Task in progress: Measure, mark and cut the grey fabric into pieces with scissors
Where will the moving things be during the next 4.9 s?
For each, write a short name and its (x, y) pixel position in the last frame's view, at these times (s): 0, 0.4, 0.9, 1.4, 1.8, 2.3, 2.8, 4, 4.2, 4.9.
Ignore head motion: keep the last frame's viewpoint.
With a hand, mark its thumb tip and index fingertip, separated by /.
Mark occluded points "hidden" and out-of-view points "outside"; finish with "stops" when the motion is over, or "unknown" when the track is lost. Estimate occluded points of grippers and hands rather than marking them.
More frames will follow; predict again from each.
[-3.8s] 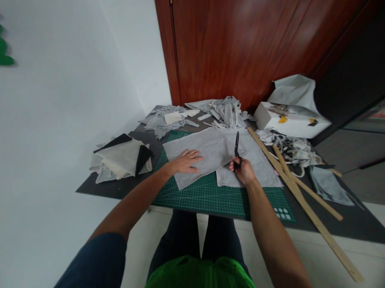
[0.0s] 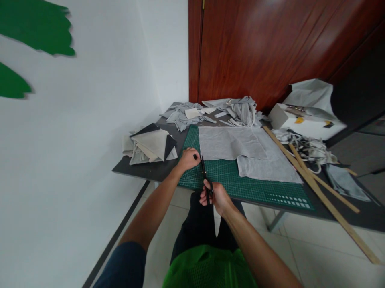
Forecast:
black scissors: (205, 177) (205, 176) (205, 178) (205, 174) (205, 172) (204, 171) (204, 168) (204, 165) (203, 163) (202, 161)
right hand: (204, 180)/(203, 187) (203, 182)/(203, 188) (201, 182)/(203, 189) (202, 176)/(202, 184) (202, 173)/(202, 181) (202, 174)/(202, 180) (201, 171)/(202, 177) (202, 169)/(201, 173) (202, 166)/(201, 171) (201, 164)/(200, 168)

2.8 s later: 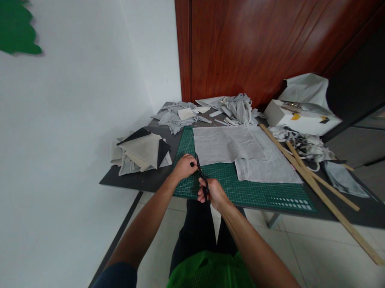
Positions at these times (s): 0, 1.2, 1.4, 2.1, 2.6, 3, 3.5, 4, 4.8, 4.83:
black scissors: (202, 175) (201, 172) (200, 169) (199, 166) (199, 164) (199, 162) (199, 160) (206, 158) (235, 155) (236, 156)
short thin grey fabric trimming: hidden hidden hidden hidden hidden hidden hidden (195, 157) (185, 157) (185, 157)
left hand: (195, 165)/(196, 168) (194, 166)/(195, 168) (194, 166)/(195, 168) (194, 167)/(195, 169) (195, 167)/(194, 169) (194, 166)/(194, 169) (194, 166)/(194, 169) (189, 159)/(190, 160) (218, 156)/(219, 150) (218, 156)/(219, 150)
right hand: (198, 179)/(199, 185) (199, 176)/(198, 181) (199, 173)/(198, 178) (198, 170)/(196, 175) (197, 167)/(196, 172) (196, 164)/(195, 169) (197, 161)/(194, 165) (204, 163)/(203, 167) (228, 159)/(230, 163) (229, 159)/(231, 163)

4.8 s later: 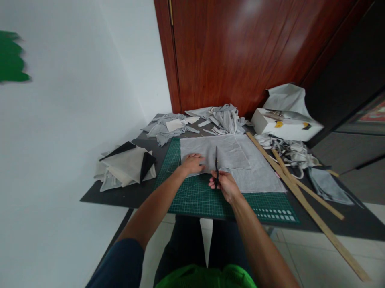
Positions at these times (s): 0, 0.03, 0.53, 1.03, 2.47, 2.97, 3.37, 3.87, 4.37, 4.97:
black scissors: (217, 168) (217, 168) (221, 167) (222, 163) (219, 162) (214, 170) (201, 180) (201, 198) (195, 195) (194, 188)
rectangular grey fabric piece: (214, 154) (214, 155) (214, 162) (211, 162) (214, 147) (214, 149) (214, 152) stops
left hand: (204, 167)/(206, 161) (204, 167)/(205, 161) (208, 158)/(207, 162) (211, 146)/(208, 141) (197, 145)/(198, 140) unknown
right hand: (210, 172)/(212, 176) (211, 172)/(213, 176) (214, 170)/(216, 174) (217, 167)/(217, 170) (214, 166)/(215, 168) (211, 172)/(210, 177) (199, 184)/(200, 190) (201, 200)/(200, 211) (195, 196)/(193, 208) (193, 193)/(191, 202)

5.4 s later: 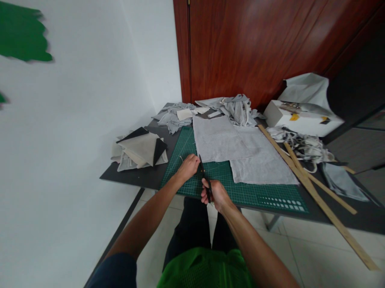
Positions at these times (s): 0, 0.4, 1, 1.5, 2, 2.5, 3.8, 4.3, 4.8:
black scissors: (204, 174) (204, 173) (203, 169) (202, 166) (202, 163) (201, 161) (199, 151) (199, 149) (198, 147)
right hand: (202, 179)/(202, 186) (202, 176)/(201, 184) (201, 174)/(201, 180) (200, 169)/(201, 176) (200, 166)/(199, 172) (199, 162)/(199, 167) (198, 155)/(197, 158) (198, 152)/(197, 155) (197, 149)/(197, 152)

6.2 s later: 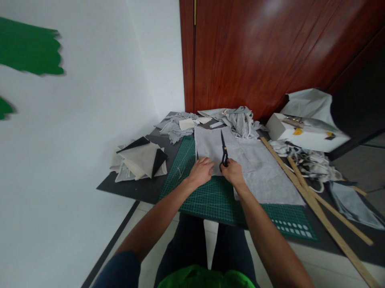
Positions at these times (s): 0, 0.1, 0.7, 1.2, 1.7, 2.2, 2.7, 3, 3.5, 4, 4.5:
black scissors: (224, 150) (227, 148) (225, 154) (214, 175) (204, 179) (201, 169) (199, 163) (199, 163) (199, 164) (198, 163) (197, 160)
rectangular grey fabric piece: (226, 152) (226, 152) (228, 160) stops
long narrow grey fabric strip: (196, 156) (196, 156) (196, 156) (199, 177) (194, 174) (193, 170) stops
left hand: (210, 170)/(214, 166) (217, 172)/(219, 165) (227, 185)/(225, 174) (199, 171)/(196, 171) (194, 170)/(192, 170) (192, 170)/(192, 171) stops
right hand: (221, 166)/(222, 166) (226, 164)/(227, 161) (230, 170)/(231, 167) (205, 177)/(211, 183) (202, 182)/(205, 191) (201, 171)/(202, 180) (200, 164)/(200, 173) (200, 164)/(200, 173) (198, 163)/(199, 172) (197, 165)/(199, 171) (196, 162)/(198, 168)

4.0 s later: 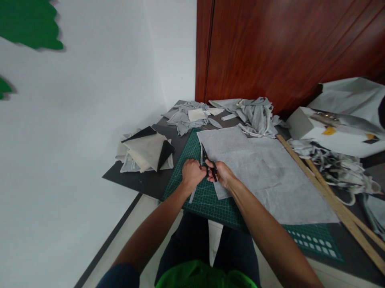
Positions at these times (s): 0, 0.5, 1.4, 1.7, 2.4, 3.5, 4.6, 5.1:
black scissors: (207, 159) (206, 155) (205, 152) (204, 150) (204, 148) hidden (231, 152) (245, 154)
rectangular grey fabric piece: (242, 161) (241, 161) (241, 161) (241, 161) (241, 160) (241, 160) (238, 160) (233, 147)
long narrow grey fabric strip: (201, 164) (201, 164) (200, 164) (200, 163) (200, 164) (200, 164) (205, 156) (205, 156)
left hand: (200, 167)/(200, 168) (200, 167)/(200, 168) (200, 168)/(200, 170) (199, 169)/(200, 170) (199, 169)/(199, 170) (199, 170)/(200, 172) (222, 175)/(224, 171) (228, 158)/(229, 159)
right hand: (205, 161)/(207, 168) (204, 157)/(206, 164) (203, 154)/(206, 160) (201, 151)/(204, 157) (201, 149)/(203, 154) unknown

